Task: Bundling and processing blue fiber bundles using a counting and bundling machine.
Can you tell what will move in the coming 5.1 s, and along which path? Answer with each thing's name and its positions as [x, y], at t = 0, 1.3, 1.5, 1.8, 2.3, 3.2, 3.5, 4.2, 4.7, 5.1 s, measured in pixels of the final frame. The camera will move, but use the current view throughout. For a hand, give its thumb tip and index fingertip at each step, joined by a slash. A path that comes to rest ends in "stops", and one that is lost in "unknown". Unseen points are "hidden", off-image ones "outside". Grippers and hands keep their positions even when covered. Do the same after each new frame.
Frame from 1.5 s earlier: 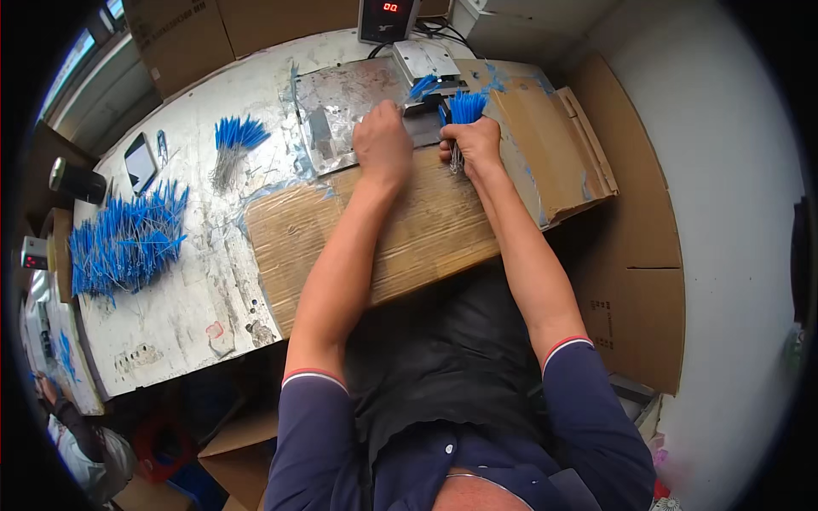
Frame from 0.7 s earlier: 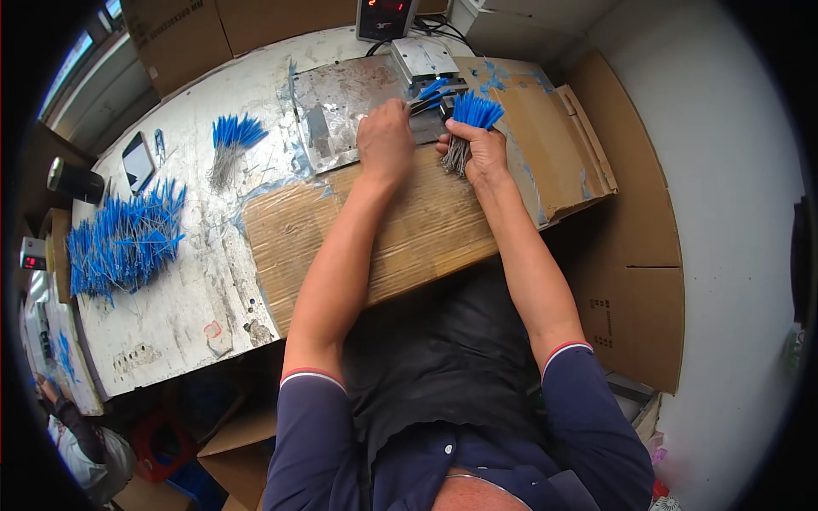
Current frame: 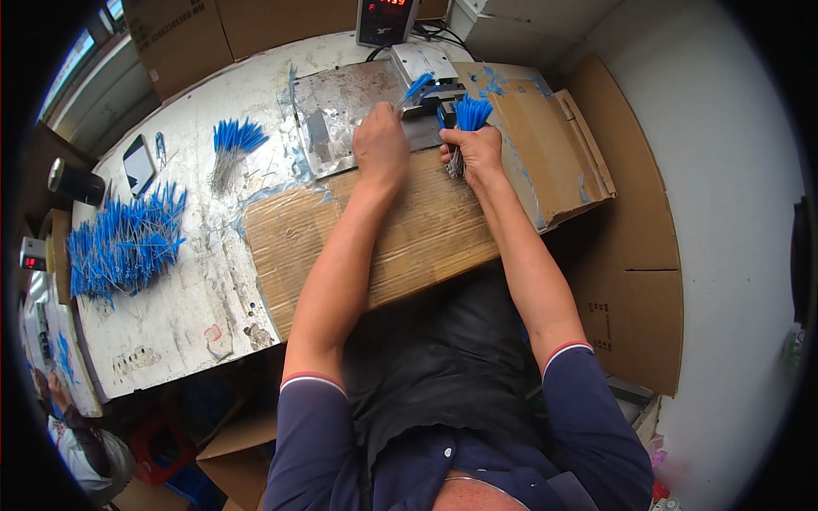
thin bundle of blue-tipped needles: [410, 93] [424, 107] [412, 96] [408, 92] [418, 99] [400, 91] [399, 90] [422, 103] [395, 88] [410, 93]

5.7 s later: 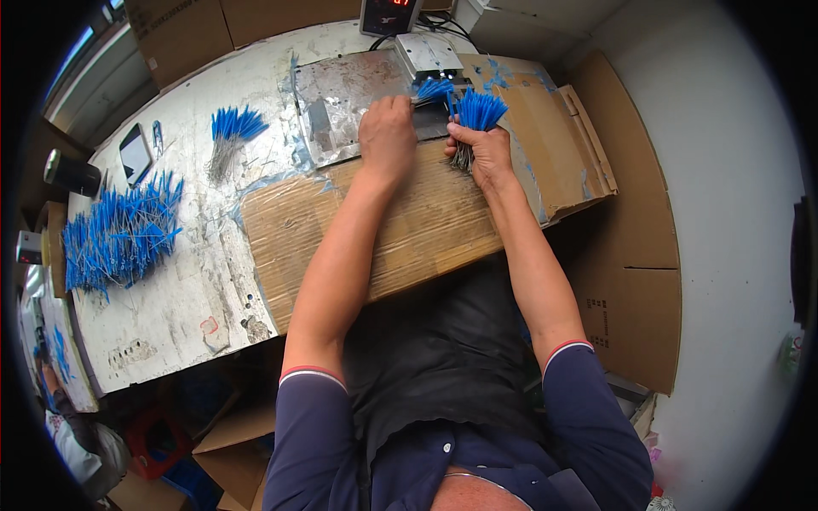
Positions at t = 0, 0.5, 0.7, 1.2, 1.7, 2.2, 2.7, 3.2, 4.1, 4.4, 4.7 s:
thin bundle of blue-tipped needles: [423, 95] [407, 80] [410, 80] [417, 85] [417, 87] [407, 81] [418, 87] [421, 96] [407, 81] stops
left hand: [410, 106]/[405, 107] [399, 102]/[393, 104] [401, 99]/[395, 101] [410, 104]/[402, 104] [402, 110]/[403, 107] [397, 98]/[395, 98] [408, 104]/[403, 104] [406, 111]/[408, 106] [400, 102]/[396, 97] stops

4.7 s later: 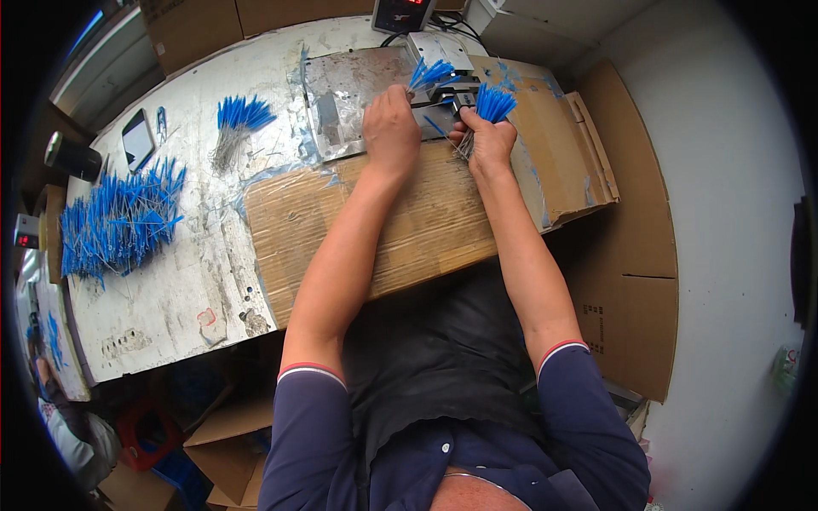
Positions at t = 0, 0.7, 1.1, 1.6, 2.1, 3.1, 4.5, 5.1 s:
thick bundle of blue-tipped needles: [484, 118] [461, 153] [477, 129] [478, 118] [485, 131] [476, 131] [475, 141] [478, 123]
thin bundle of blue-tipped needles: [421, 80] [435, 93] [416, 75] [420, 77] [430, 87] [419, 78] [420, 78] [404, 73]
left hand: [409, 95]/[403, 93] [417, 108]/[417, 106] [403, 101]/[402, 101] [410, 94]/[405, 94] [420, 102]/[413, 102] [415, 94]/[409, 97] [419, 95]/[413, 96] [406, 89]/[401, 91]
right hand: [463, 110]/[468, 113] [455, 155]/[454, 148] [465, 136]/[472, 142] [463, 122]/[468, 127] [465, 128]/[468, 125] [456, 132]/[459, 130] [454, 138]/[459, 134] [458, 122]/[464, 121]

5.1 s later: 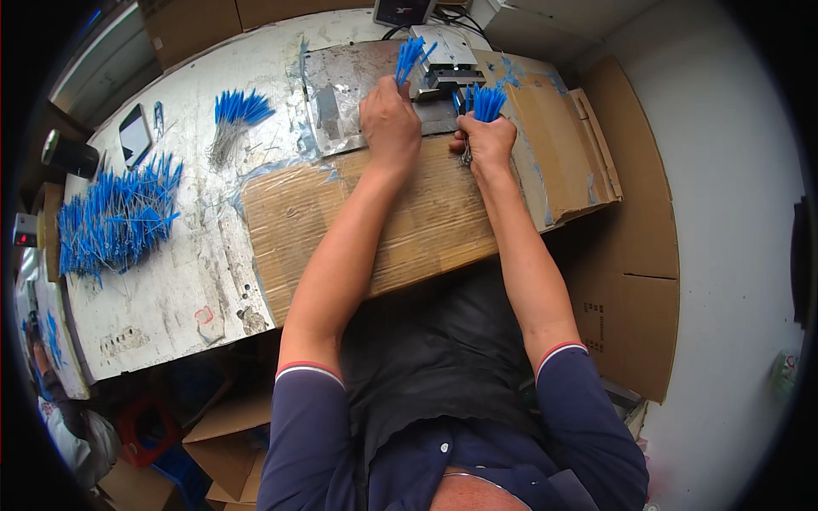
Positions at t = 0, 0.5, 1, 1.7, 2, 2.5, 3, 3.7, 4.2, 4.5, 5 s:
thick bundle of blue-tipped needles: [481, 119] [488, 127] [484, 125] [480, 119] [488, 124] [487, 126] [484, 124] [456, 129] [458, 133] [478, 129] [479, 118]
thin bundle of blue-tipped needles: [405, 68] [429, 81] [433, 90] [430, 82] [433, 86] [438, 93] [421, 72] [430, 72] [420, 68] [402, 66] [396, 64]
left hand: [407, 83]/[402, 86] [415, 99]/[414, 97] [414, 105]/[417, 104] [420, 94]/[413, 95] [423, 98]/[416, 100] [424, 104]/[420, 104] [414, 92]/[407, 91] [432, 92]/[426, 88] [427, 91]/[422, 88] [415, 88]/[412, 90] [402, 82]/[394, 84]
right hand: [460, 118]/[466, 116] [466, 118]/[471, 122] [462, 119]/[468, 126] [460, 114]/[464, 115] [466, 123]/[468, 120] [468, 121]/[470, 120] [463, 118]/[468, 119] [437, 127]/[436, 121] [438, 130]/[440, 126] [453, 127]/[459, 125] [457, 115]/[466, 115]

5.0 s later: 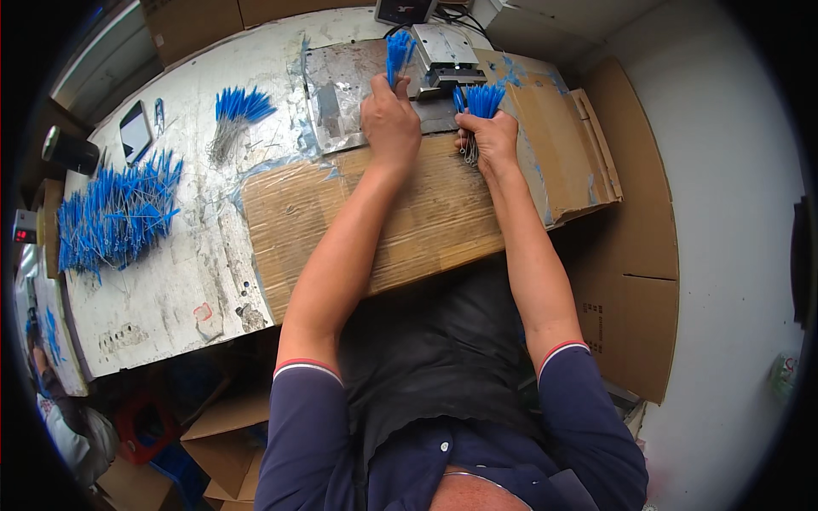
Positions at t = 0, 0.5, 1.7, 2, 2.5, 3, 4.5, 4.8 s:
thin bundle of blue-tipped needles: [396, 63] [419, 71] [421, 74] [425, 76] [432, 83] [427, 79] [433, 87] [415, 73]
left hand: [402, 81]/[394, 83] [414, 91]/[408, 91] [412, 93]/[406, 95] [417, 90]/[411, 88] [421, 97]/[415, 97] [413, 100]/[412, 93] [411, 104]/[413, 99] [403, 92]/[398, 92]

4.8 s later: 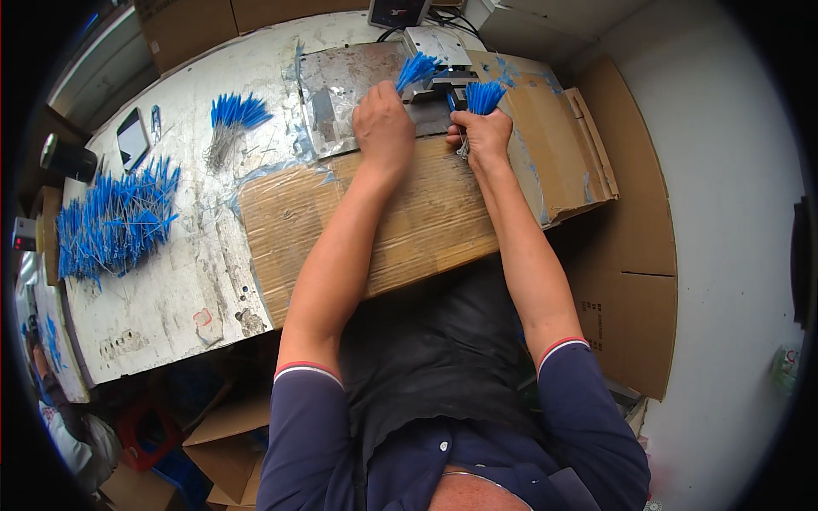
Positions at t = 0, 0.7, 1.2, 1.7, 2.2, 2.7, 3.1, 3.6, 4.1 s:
thin bundle of blue-tipped needles: [409, 75] [422, 80] [430, 90] [416, 74] [416, 71] [415, 70] [420, 74] [423, 77] [433, 91]
left hand: [398, 94]/[393, 94] [414, 96]/[407, 95] [412, 104]/[411, 101] [406, 94]/[403, 93] [405, 95]/[402, 92] [404, 92]/[402, 89] [410, 91]/[402, 89] [410, 98]/[407, 96] [413, 106]/[415, 101]

